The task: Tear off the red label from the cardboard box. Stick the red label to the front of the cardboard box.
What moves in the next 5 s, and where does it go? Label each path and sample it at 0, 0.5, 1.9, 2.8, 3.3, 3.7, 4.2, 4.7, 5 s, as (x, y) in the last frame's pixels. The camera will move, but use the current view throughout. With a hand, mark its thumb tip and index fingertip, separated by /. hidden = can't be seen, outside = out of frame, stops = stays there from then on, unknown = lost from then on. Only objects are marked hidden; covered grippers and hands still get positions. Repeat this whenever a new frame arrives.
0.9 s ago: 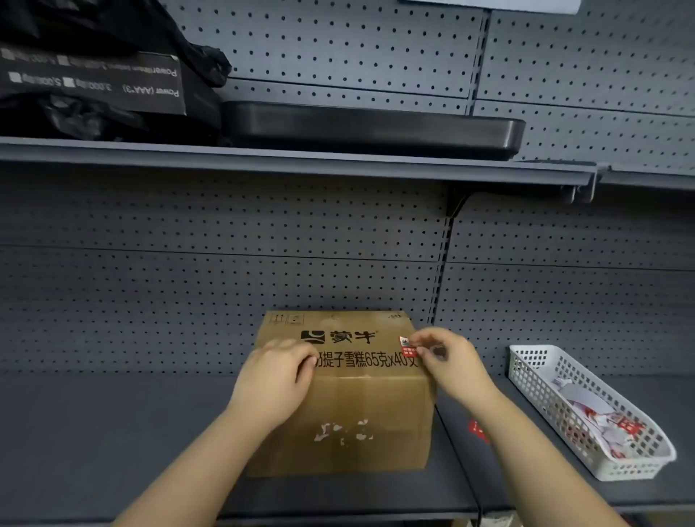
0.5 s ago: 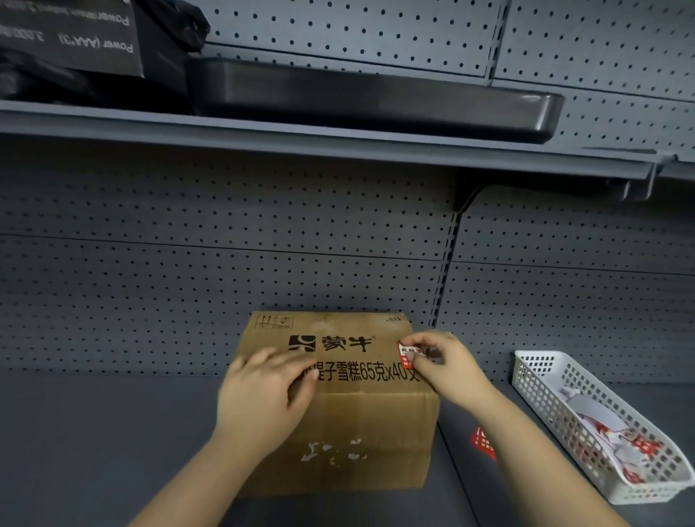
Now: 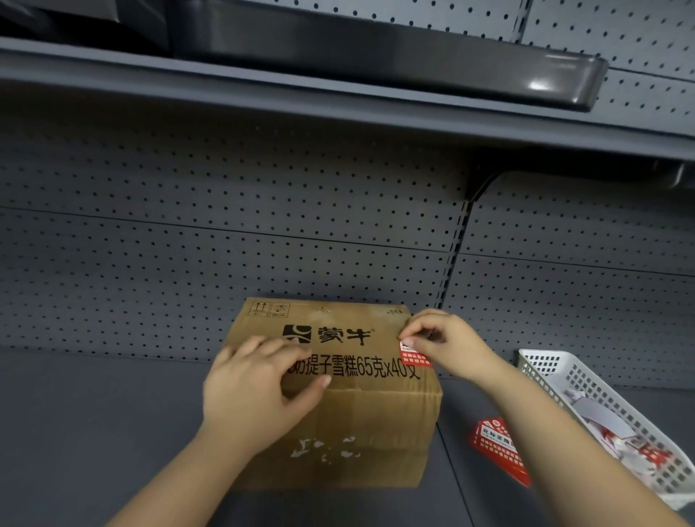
red and white sticker label: (415, 354) (420, 354) (462, 405) (323, 522) (324, 495) (330, 473) (333, 461) stops
left hand: (325, 376)/(309, 360) (329, 376)/(311, 359) (337, 376)/(336, 349) (304, 500)/(294, 511) (304, 482)/(296, 485) (312, 462)/(294, 455) (313, 454)/(292, 456) (306, 442)/(286, 470) (310, 506)/(312, 484)
right hand: (403, 341)/(399, 340) (419, 332)/(411, 335) (453, 427)/(473, 383) outside/(346, 509) (349, 486)/(353, 499) (354, 458)/(358, 477) (354, 451)/(357, 460) (353, 446)/(366, 469) (354, 491)/(355, 465)

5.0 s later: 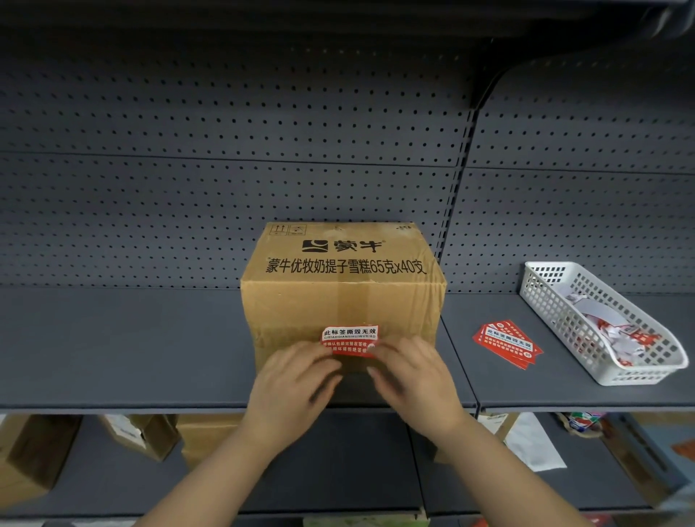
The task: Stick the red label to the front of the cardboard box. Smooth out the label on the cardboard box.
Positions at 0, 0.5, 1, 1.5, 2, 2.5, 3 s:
red and white sticker label: (350, 341) (354, 340) (344, 329) stops
left hand: (336, 375)/(337, 360) (334, 381)/(334, 333) (334, 394)/(335, 340) (320, 390)/(318, 339) (341, 397)/(338, 340) (310, 395)/(304, 342) (315, 364)/(306, 314)
right hand: (372, 363)/(372, 345) (379, 375)/(369, 331) (378, 386)/(361, 339) (391, 381)/(374, 335) (371, 389)/(354, 341) (407, 390)/(388, 342) (391, 366)/(377, 315)

